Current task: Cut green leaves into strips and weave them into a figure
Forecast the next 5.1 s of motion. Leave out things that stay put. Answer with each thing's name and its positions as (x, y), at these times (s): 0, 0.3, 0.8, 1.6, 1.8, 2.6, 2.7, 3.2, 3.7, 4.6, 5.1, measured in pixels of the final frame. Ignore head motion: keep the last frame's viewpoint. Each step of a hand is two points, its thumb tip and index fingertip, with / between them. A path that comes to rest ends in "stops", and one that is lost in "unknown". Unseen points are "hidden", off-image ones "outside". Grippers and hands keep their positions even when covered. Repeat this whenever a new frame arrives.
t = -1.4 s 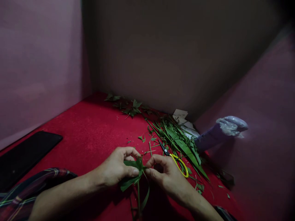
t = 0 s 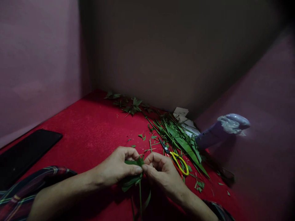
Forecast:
partly woven green leaf figure: (137, 169) (137, 167) (137, 168) (136, 168) (136, 170) (137, 166) (137, 166) (137, 166) (137, 167) (135, 164) (135, 163)
left hand: (146, 170)/(139, 166) (146, 169)/(140, 165) (143, 170)/(137, 164) (143, 170)/(135, 167) (144, 170)/(136, 169) (144, 168)/(140, 160) (144, 168)/(140, 160) (144, 167)/(140, 163) (144, 169)/(141, 164) (143, 165)/(139, 164) (142, 162)/(137, 163)

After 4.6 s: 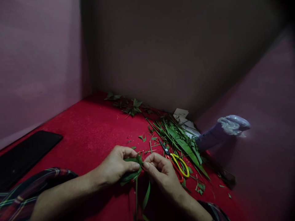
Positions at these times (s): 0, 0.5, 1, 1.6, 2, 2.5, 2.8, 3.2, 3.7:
partly woven green leaf figure: (136, 166) (135, 164) (135, 164) (137, 163) (137, 163) (141, 163) (141, 168) (145, 181) (148, 188)
left hand: (143, 167)/(139, 165) (142, 163)/(137, 165) (142, 162)/(136, 163) (145, 166)/(138, 165) (144, 164)/(139, 164) (143, 165)/(143, 167) (143, 169)/(150, 168) (142, 182)/(154, 183) (135, 200)/(158, 191)
right hand: (144, 162)/(147, 168) (145, 164)/(148, 171) (147, 176)/(143, 177) (144, 179)/(138, 172) (152, 166)/(149, 164) (147, 170)/(149, 170) (154, 175)/(149, 176) (158, 178)/(152, 181) (152, 183)/(157, 191)

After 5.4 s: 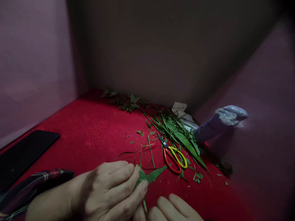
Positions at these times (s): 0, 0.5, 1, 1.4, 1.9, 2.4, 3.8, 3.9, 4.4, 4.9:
partly woven green leaf figure: (143, 179) (141, 181) (136, 170) (136, 166) (136, 168) (140, 170) (140, 169) (140, 169) (139, 168) (141, 172)
left hand: (132, 206)/(145, 188) (133, 191)/(143, 181) (129, 174)/(140, 168) (131, 172)/(139, 163) (133, 173)/(140, 165) (137, 175)/(143, 168) (136, 185)/(143, 176) (136, 185)/(143, 178) (133, 185)/(145, 178) (134, 185)/(145, 179)

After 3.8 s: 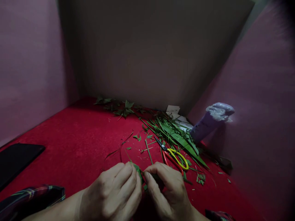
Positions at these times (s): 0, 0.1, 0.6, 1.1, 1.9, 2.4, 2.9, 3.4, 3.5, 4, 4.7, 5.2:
partly woven green leaf figure: (140, 174) (139, 174) (139, 172) (142, 177) (143, 180) (144, 181) (144, 180) (141, 173) (141, 173) (144, 178) (143, 183) (141, 179)
left hand: (137, 192)/(143, 182) (137, 192)/(144, 185) (133, 193)/(146, 183) (134, 193)/(146, 184) (135, 196)/(145, 186) (136, 197)/(147, 186) (133, 188)/(145, 178) (131, 172)/(141, 169) (131, 171)/(141, 169) (135, 178)/(145, 178) (141, 182)/(145, 191) (139, 176)/(143, 186)
right hand: (149, 177)/(144, 180) (148, 179)/(143, 183) (149, 184)/(144, 188) (145, 180)/(149, 185) (146, 186)/(152, 187) (146, 188)/(154, 190) (149, 177)/(152, 182) (165, 175)/(160, 173) (164, 176)/(160, 174) (146, 181)/(149, 181) (147, 182)/(144, 180) (150, 182)/(142, 182)

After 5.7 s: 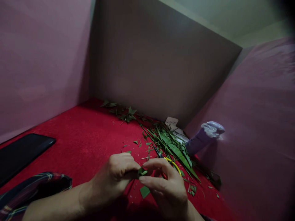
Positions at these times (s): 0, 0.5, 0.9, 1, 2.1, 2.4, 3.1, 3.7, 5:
partly woven green leaf figure: (142, 173) (145, 173) (143, 172) (143, 172) (142, 171) (142, 171) (143, 178) (144, 182) (145, 184)
left hand: (141, 171)/(142, 179) (142, 173)/(143, 182) (139, 170)/(139, 180) (138, 170)/(139, 180) (137, 169)/(136, 179) (138, 170)/(140, 176) (139, 174)/(146, 174) (142, 178)/(149, 175) (143, 181)/(150, 178)
right hand: (148, 181)/(142, 181) (150, 179)/(149, 174) (149, 180)/(143, 181) (149, 180)/(143, 181) (149, 180)/(141, 180) (148, 176)/(146, 174) (149, 182)/(148, 177) (153, 182)/(150, 181) (148, 185)/(150, 184)

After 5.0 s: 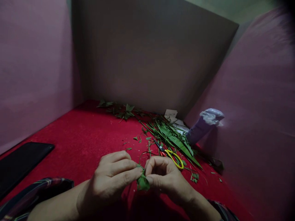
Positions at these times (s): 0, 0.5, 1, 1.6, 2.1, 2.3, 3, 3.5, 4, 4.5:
partly woven green leaf figure: (142, 180) (144, 179) (145, 175) (142, 174) (141, 173) (141, 171) (139, 171) (140, 176) (141, 179) (142, 181)
left hand: (140, 177)/(147, 173) (139, 175)/(146, 173) (139, 174)/(144, 176) (139, 171)/(145, 175) (138, 170)/(142, 176) (138, 168)/(144, 173) (135, 170)/(140, 170) (126, 189)/(141, 177) (130, 192)/(143, 180) (131, 192)/(142, 181)
right hand: (145, 180)/(149, 178) (147, 180)/(151, 182) (149, 177)/(148, 176) (152, 178)/(146, 176) (149, 180)/(141, 176) (152, 179)/(143, 175) (154, 171)/(148, 173) (151, 178)/(146, 175) (156, 184)/(146, 181) (155, 188)/(147, 182)

